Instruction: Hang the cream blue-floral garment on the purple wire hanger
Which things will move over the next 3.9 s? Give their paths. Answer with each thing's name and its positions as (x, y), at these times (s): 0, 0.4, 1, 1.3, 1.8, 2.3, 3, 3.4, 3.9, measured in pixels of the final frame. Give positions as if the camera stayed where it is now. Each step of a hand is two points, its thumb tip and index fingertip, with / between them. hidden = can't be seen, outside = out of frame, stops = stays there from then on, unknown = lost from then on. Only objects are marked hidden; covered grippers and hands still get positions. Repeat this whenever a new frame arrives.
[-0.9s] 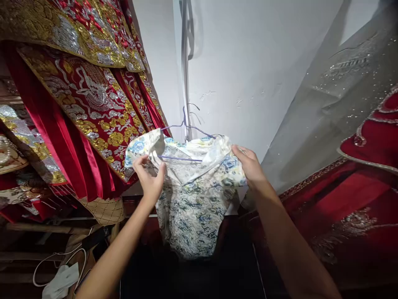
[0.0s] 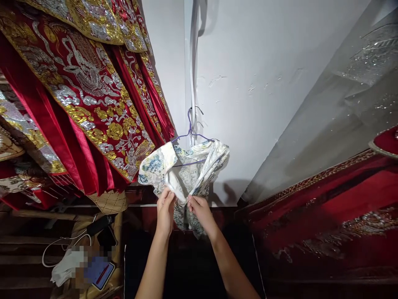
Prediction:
cream blue-floral garment: (188, 181) (196, 178) (204, 187) (193, 173) (197, 195) (203, 203) (191, 195) (203, 185) (202, 194)
purple wire hanger: (192, 145) (192, 145) (192, 145) (192, 145) (192, 145) (192, 145) (208, 150) (197, 145) (194, 142)
left hand: (176, 195)/(178, 191) (195, 205)/(195, 209) (193, 161)/(195, 154) (144, 148)/(148, 150) (180, 179)/(182, 181) (191, 201)/(191, 204) (165, 162)/(167, 164) (164, 149)/(167, 145) (163, 153)/(164, 149)
right hand: (189, 195)/(189, 208) (192, 187)/(191, 197) (196, 153)/(194, 163) (194, 178)/(193, 185) (198, 188)/(195, 193) (201, 166)/(197, 157) (216, 180)/(211, 178) (242, 155)/(240, 154) (240, 161)/(230, 159)

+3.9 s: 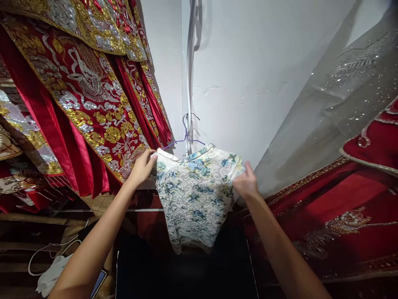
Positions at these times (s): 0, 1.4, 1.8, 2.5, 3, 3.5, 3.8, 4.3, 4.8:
cream blue-floral garment: (195, 195) (162, 224) (209, 199) (193, 181) (195, 187) (196, 194) (186, 194) (182, 184) (196, 182)
purple wire hanger: (188, 145) (180, 193) (207, 154) (185, 156) (199, 134) (192, 153) (192, 150) stops
left hand: (159, 156)/(160, 152) (180, 205)/(188, 202) (170, 162)/(175, 149) (151, 153)/(154, 154) (159, 133)/(162, 128) (153, 155)/(156, 153) (154, 156)/(158, 154) (158, 171)/(155, 164) (191, 205)/(190, 207)
right hand: (231, 164)/(222, 162) (210, 188)/(205, 182) (254, 157)/(246, 160) (225, 158)/(217, 160) (236, 140)/(227, 142) (241, 165)/(244, 162) (200, 180)/(198, 189) (191, 193)/(192, 202) (189, 197)/(190, 209)

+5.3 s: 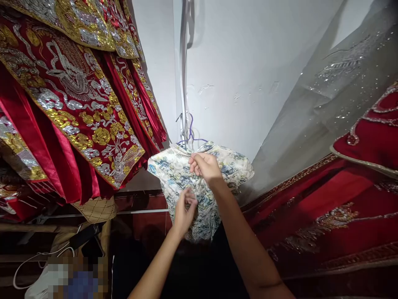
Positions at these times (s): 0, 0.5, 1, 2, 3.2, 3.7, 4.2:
cream blue-floral garment: (196, 184) (184, 186) (191, 182) (184, 202) (197, 192) (194, 195) (183, 228)
purple wire hanger: (190, 142) (190, 142) (190, 142) (190, 142) (190, 146) (188, 144) (176, 182)
left hand: (196, 199)/(193, 190) (177, 155)/(178, 156) (153, 177)/(155, 183) (161, 198)/(162, 202) (165, 148)/(164, 146) (163, 148)/(162, 149) (185, 179)/(190, 184)
right hand: (191, 153)/(190, 162) (186, 169)/(185, 177) (187, 190)/(187, 201) (191, 163)/(186, 159) unknown

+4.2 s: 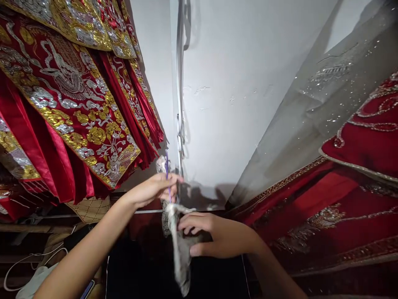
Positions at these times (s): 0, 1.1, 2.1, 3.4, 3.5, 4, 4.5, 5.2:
cream blue-floral garment: (177, 228) (188, 189) (174, 182) (174, 181) (181, 182) (183, 216) (184, 203) (174, 199)
purple wire hanger: (169, 183) (178, 150) (167, 149) (167, 149) (167, 149) (167, 149) (167, 149) (181, 154)
left hand: (180, 180)/(185, 185) (169, 177)/(170, 184) (180, 209)/(181, 212) (135, 171)/(144, 176) (145, 183)/(151, 187) (178, 186)/(181, 188) (172, 200)/(177, 202) (140, 182)/(146, 177)
right hand: (195, 250)/(181, 230) (229, 158)/(222, 160) (177, 200)/(176, 214) (178, 188)/(178, 200) (178, 194)/(176, 207) (182, 201)/(178, 192) (183, 160)/(182, 156) (194, 175)/(187, 170)

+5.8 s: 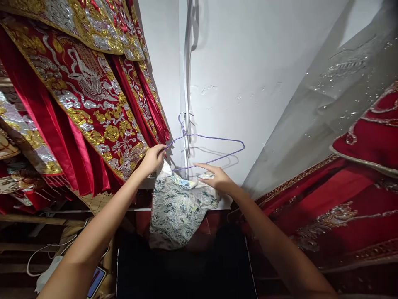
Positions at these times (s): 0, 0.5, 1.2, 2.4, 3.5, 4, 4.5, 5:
cream blue-floral garment: (178, 203) (197, 189) (190, 183) (186, 184) (176, 184) (180, 183) (190, 178) (193, 178)
purple wire hanger: (196, 150) (187, 144) (182, 137) (214, 140) (193, 143) stops
left hand: (165, 151)/(170, 150) (155, 145)/(158, 143) (156, 144)/(153, 140) (153, 161)/(164, 163) (165, 195)/(166, 193) (169, 197)/(171, 195) (192, 204)/(196, 199) (197, 200)/(200, 201)
right hand: (201, 180)/(195, 165) (226, 159)/(228, 162) (237, 142)/(222, 141) (214, 155)/(230, 138) (184, 196)/(185, 205) (188, 195)/(189, 202) (192, 200)/(196, 208) (194, 202)/(194, 203)

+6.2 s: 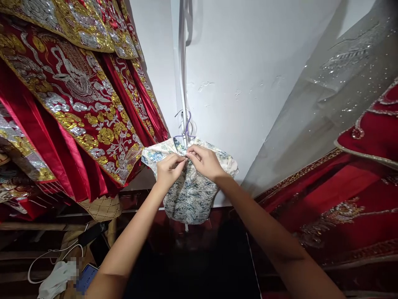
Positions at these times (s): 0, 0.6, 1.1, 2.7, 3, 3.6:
cream blue-floral garment: (190, 181) (193, 177) (210, 191) (184, 218) (201, 219) (188, 207)
purple wire hanger: (186, 140) (186, 140) (204, 152) (182, 148) stops
left hand: (186, 162)/(187, 163) (194, 180)/(195, 181) (181, 155)/(173, 142) (198, 208)/(194, 213) (193, 203)/(193, 182) (173, 202)/(170, 206)
right hand: (190, 155)/(188, 156) (208, 136)/(207, 139) unknown

